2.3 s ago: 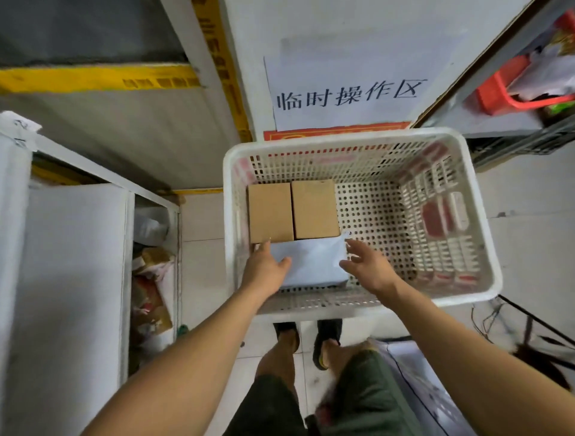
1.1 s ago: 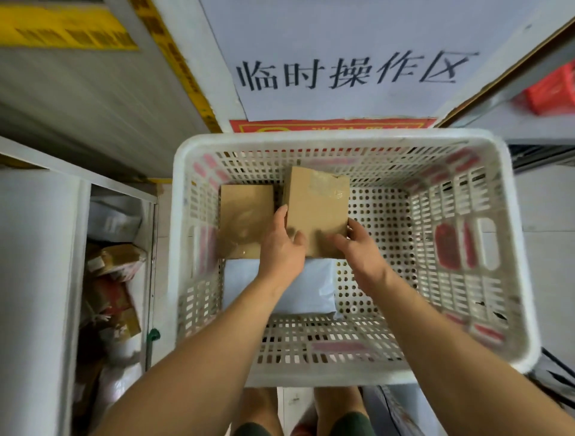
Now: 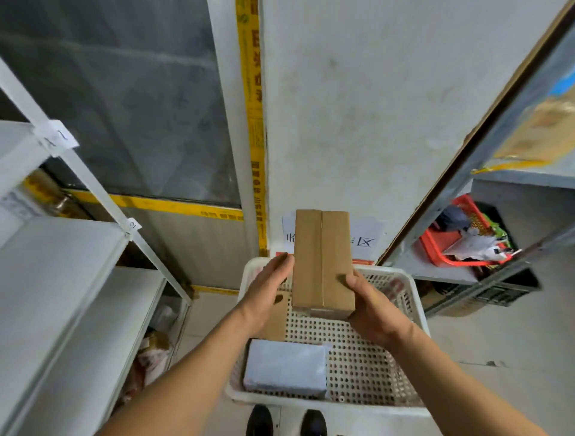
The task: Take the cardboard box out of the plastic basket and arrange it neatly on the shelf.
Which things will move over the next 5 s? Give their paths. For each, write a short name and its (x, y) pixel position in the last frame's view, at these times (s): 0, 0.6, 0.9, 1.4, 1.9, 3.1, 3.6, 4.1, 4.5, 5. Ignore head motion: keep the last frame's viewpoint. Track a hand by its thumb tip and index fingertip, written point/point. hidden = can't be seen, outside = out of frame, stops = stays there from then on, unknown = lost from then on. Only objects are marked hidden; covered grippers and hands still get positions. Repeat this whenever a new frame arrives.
cardboard box with A-2 label: (323, 263) (312, 270) (320, 268) (310, 301) (244, 229) outside outside outside outside outside
left hand: (297, 255)/(293, 255) (311, 282)/(275, 246) (298, 259)/(261, 219) (302, 276)/(297, 249) (212, 239)/(212, 230) outside outside outside outside outside
right hand: (338, 275)/(329, 266) (332, 282)/(331, 262) (342, 279)/(332, 261) (325, 274)/(307, 248) (268, 243)/(273, 215) outside outside outside outside outside

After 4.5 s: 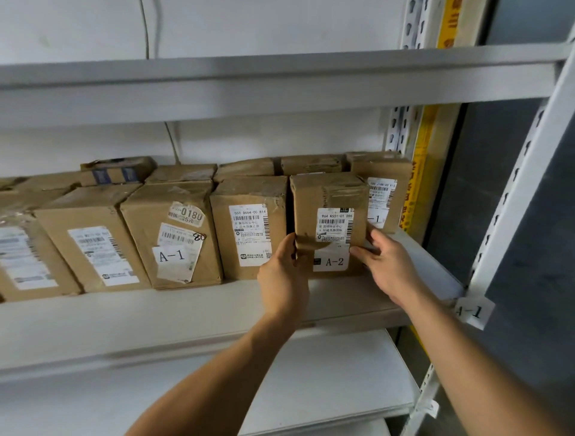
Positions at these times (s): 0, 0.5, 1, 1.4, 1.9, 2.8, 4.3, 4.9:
left hand: (300, 255)/(303, 236) (301, 253)/(298, 242) (299, 255)/(294, 245) (295, 359)/(303, 326) outside outside outside unknown
right hand: (350, 247)/(355, 222) (350, 246)/(352, 225) (357, 260)/(368, 234) (351, 391)/(370, 363) outside unknown

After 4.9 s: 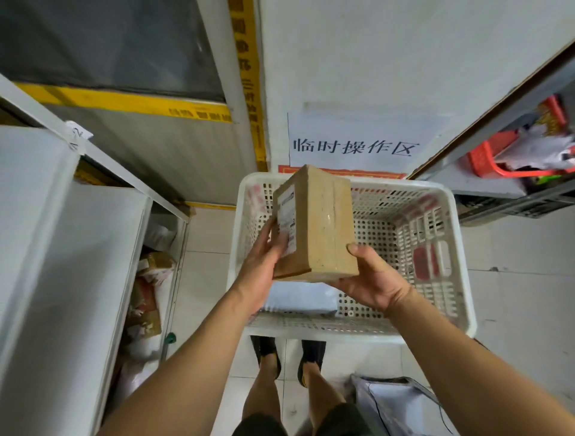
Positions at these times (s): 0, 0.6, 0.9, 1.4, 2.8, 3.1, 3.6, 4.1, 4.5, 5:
cardboard box with white shipping label: (314, 225) (324, 259) (322, 265) (220, 174) hidden outside outside outside outside outside
left hand: (290, 233)/(279, 217) (314, 254)/(279, 178) (309, 273)/(307, 198) (190, 201)/(190, 180) unknown
right hand: (344, 251)/(321, 244) (345, 263)/(326, 218) (349, 246)/(312, 193) (268, 198)/(261, 139) unknown

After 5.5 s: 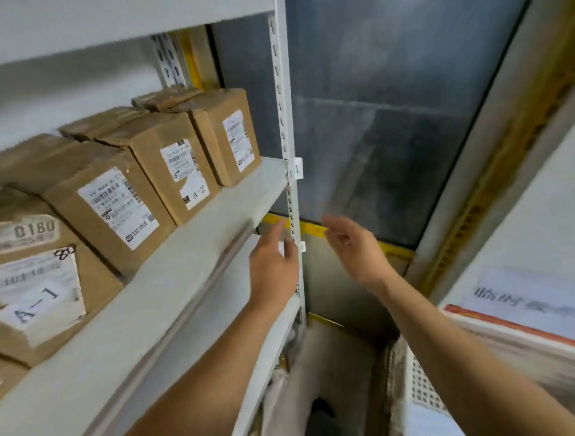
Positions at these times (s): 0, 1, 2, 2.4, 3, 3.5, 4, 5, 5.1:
pale blue plastic-wrapped parcel: (429, 421) (429, 421) outside (527, 424) (548, 405) (541, 393) (555, 381) (392, 298) (364, 291)
left hand: (289, 238)/(286, 219) (474, 421)/(457, 399) (453, 422)/(423, 394) (512, 411)/(489, 387) (536, 376)/(540, 404) (570, 405)/(551, 398) outside/(536, 354) (421, 350)/(385, 302) (385, 350)/(353, 304)
right hand: (327, 233)/(320, 220) outside outside outside outside outside outside (464, 334)/(446, 311) (430, 328)/(411, 300)

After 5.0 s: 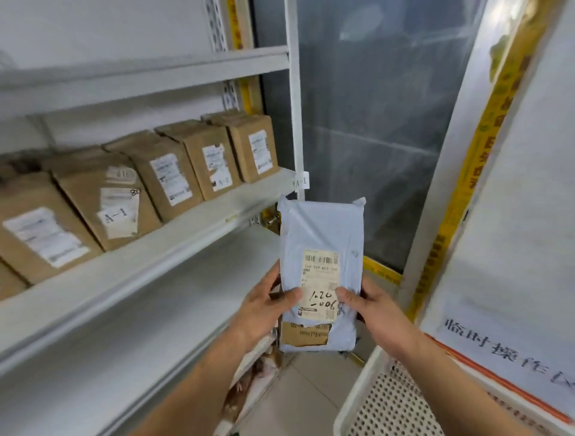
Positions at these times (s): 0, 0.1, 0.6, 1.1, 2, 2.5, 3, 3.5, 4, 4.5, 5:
pale blue plastic-wrapped parcel: (321, 274) (298, 263) (225, 219) (227, 156) (240, 145) (255, 136) (263, 129) (258, 131) (256, 133) (259, 134) (260, 135)
left hand: (304, 292)/(295, 261) (278, 283)/(272, 254) (202, 241)/(191, 205) (207, 195)/(192, 156) (235, 173)/(219, 145) (252, 163)/(232, 140) (258, 158)/(240, 135) (253, 165)/(242, 148) (216, 124)/(221, 122) (233, 135)/(227, 127) (235, 130)/(232, 117)
right hand: (340, 293)/(335, 277) (316, 282)/(313, 264) (248, 236)/(247, 217) (248, 181)/(246, 163) (261, 160)/(258, 148) (272, 148)/(272, 133) (259, 148)/(268, 122) (252, 155)/(265, 126) (249, 156)/(266, 127) (248, 159)/(269, 134) (252, 161)/(268, 132)

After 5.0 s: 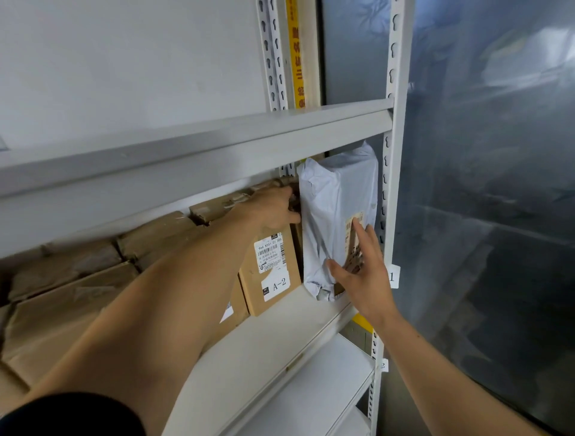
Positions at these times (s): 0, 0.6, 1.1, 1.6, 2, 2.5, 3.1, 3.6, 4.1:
pale blue plastic-wrapped parcel: (339, 222) (329, 225) (322, 225) (332, 225) stops
left hand: (301, 214)/(296, 193) (294, 222)/(284, 199) (285, 225)/(273, 202) (260, 235)/(261, 208) (205, 279)/(187, 245) (172, 280)/(186, 250) (76, 328)/(98, 277) (188, 224)/(192, 202) (247, 207)/(252, 193)
right hand: (328, 263)/(355, 220) (320, 272)/(345, 229) (313, 273)/(331, 232) (309, 282)/(327, 240) (236, 266)/(233, 219) (234, 263)/(225, 221) (196, 275)/(173, 255) (198, 260)/(201, 228) (200, 271)/(201, 242)

